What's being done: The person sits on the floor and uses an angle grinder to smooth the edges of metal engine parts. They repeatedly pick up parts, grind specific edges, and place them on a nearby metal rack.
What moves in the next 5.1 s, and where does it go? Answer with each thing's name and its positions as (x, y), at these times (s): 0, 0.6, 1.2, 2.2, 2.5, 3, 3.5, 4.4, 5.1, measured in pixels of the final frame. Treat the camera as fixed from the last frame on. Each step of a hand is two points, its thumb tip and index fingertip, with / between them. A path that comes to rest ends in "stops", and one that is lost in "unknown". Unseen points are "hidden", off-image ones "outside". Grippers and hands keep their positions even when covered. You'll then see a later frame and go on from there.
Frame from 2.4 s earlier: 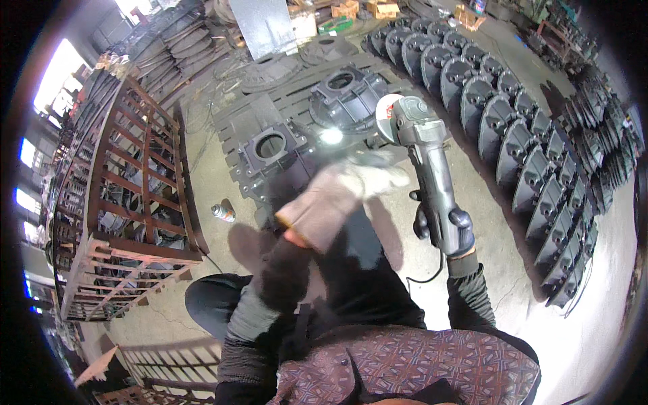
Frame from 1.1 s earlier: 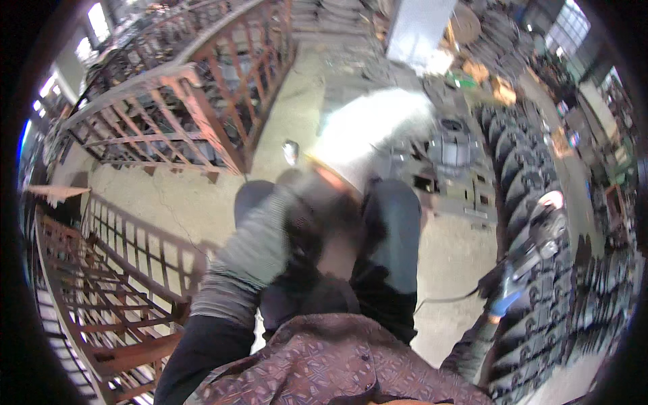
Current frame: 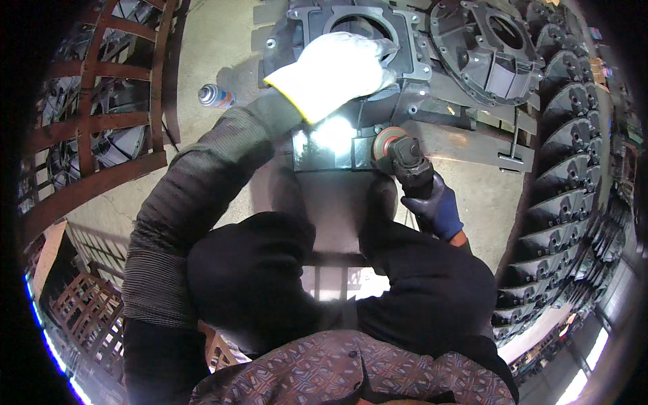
angle grinder: (407, 164) (377, 176) (373, 176) (371, 173) (375, 181) (394, 178) (385, 174) (392, 177) (395, 174)
gray metal bell housing: (349, 51) (348, 69) (350, 72) (351, 69) (351, 68) (356, 72) (359, 73) (358, 70) (357, 75)
left hand: (381, 71)/(375, 57) (367, 97)/(377, 84) (369, 96)/(390, 86) (375, 92)/(388, 85) (375, 93)/(387, 87) (360, 90)/(378, 88) (363, 93)/(384, 91) (359, 94)/(390, 89) (352, 102)/(368, 93)
right hand: (405, 199)/(415, 175) (385, 215)/(394, 172) (381, 210)/(390, 170) (376, 207)/(390, 169) (384, 217)/(394, 178) (395, 212)/(408, 179) (389, 208)/(400, 175) (395, 215)/(409, 181) (393, 208)/(410, 175)

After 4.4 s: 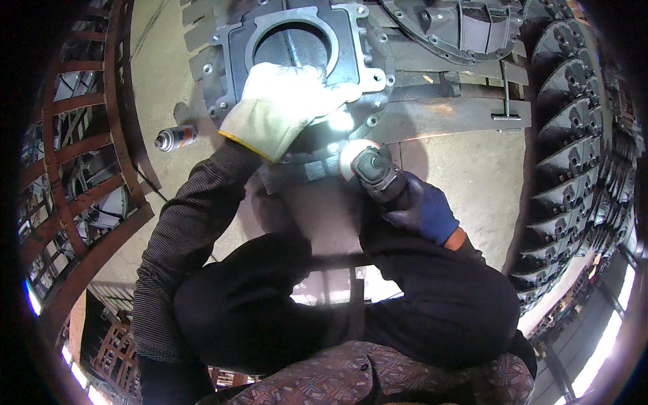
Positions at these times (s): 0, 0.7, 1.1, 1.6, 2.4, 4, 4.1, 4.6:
left hand: (309, 97)/(342, 80) (304, 108)/(320, 92) (294, 109)/(311, 90) (305, 106)/(324, 88) (300, 107)/(321, 86) (317, 99)/(337, 76) (317, 99)/(350, 78) (310, 99)/(352, 78)

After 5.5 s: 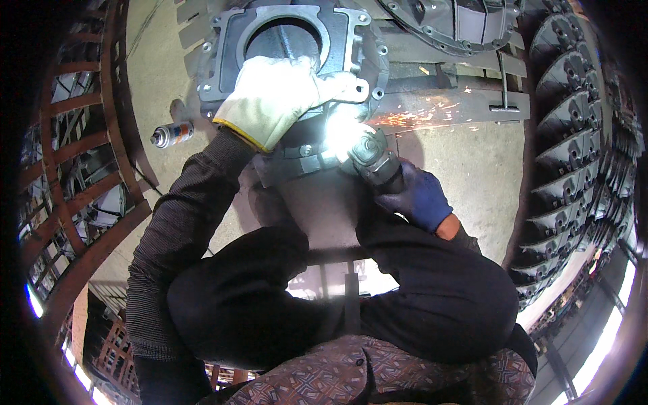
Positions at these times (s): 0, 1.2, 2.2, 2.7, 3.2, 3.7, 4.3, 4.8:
angle grinder: (374, 160) (385, 162) (378, 163) (394, 164) stops
left hand: (307, 90)/(345, 70) (303, 90)/(344, 71) (303, 95)/(333, 73) (316, 92)/(351, 72) (319, 98)/(343, 74) (300, 97)/(326, 74) (310, 103)/(333, 78) (274, 113)/(288, 84)
right hand: (378, 199)/(391, 157) (383, 200)/(397, 164) (384, 202)/(394, 164) (393, 204)/(406, 173) (391, 201)/(403, 171) stops

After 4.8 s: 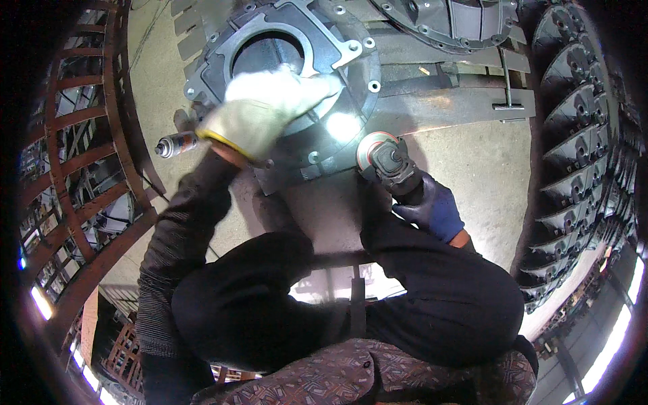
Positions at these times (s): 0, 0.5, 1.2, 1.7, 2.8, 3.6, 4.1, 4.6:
angle grinder: (393, 166) (391, 166) (390, 167) (376, 166) (386, 166) (374, 171) (362, 173) (362, 177)
left hand: (271, 121)/(284, 92) (270, 119)/(283, 89) (267, 115)/(279, 95) (283, 118)/(295, 99) (268, 107)/(297, 87) (260, 116)/(293, 102) (291, 110)/(317, 97) (290, 113)/(309, 99)
right hand: (393, 205)/(405, 172) (394, 205)/(405, 173) (393, 205)/(404, 171) (387, 206)/(396, 167) (390, 206)/(402, 172) (387, 210)/(394, 170) (382, 209)/(387, 165) (384, 215)/(389, 171)

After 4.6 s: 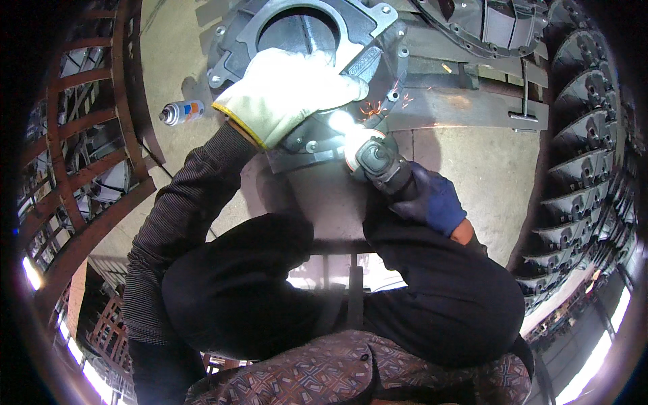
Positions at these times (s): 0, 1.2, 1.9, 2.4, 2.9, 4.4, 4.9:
angle grinder: (382, 165) (474, 184) (476, 185) (464, 231) stops
gray metal bell housing: (307, 59) (313, 60) (307, 65) (312, 62) (322, 112) (305, 90) (308, 87)
left hand: (313, 89)/(336, 78) (300, 102)/(309, 84) (310, 99)/(317, 64) (209, 101)/(215, 93) (220, 118)/(228, 107) (212, 112)/(221, 105) (228, 115)/(220, 89)
right hand: (392, 206)/(402, 163) (461, 186)/(469, 190) (459, 183)/(468, 185) (408, 46)/(406, 38) (431, 104)/(421, 90) (401, 63)/(410, 59) (401, 84)/(420, 62)

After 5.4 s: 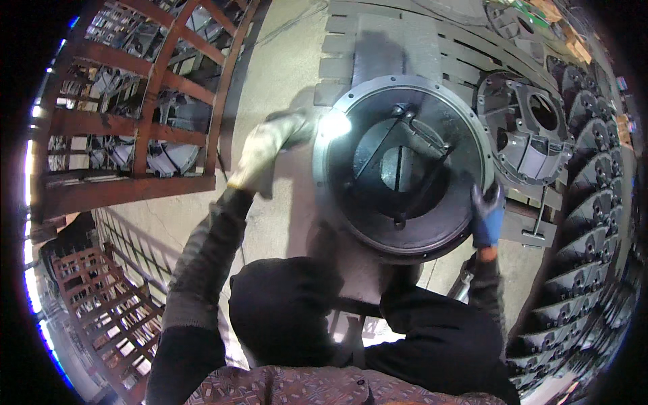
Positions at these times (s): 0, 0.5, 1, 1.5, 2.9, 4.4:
gray metal bell housing: (403, 167) (407, 167) (411, 167) (409, 168) (469, 252) (524, 190)
T-handle socket wrench: (539, 216) (539, 216) (539, 216) (539, 216) (539, 216) (567, 256)
left hand: (296, 142)/(302, 125) (332, 128)/(344, 125) (294, 146)/(305, 143) (337, 135)/(336, 122) (405, 220)/(410, 218) (512, 165)/(520, 159)
right hand: (474, 184)/(492, 173) (476, 191)/(484, 177) (483, 153)/(484, 145) (485, 184)/(492, 167) (523, 250)/(525, 239) (585, 269)/(568, 258)

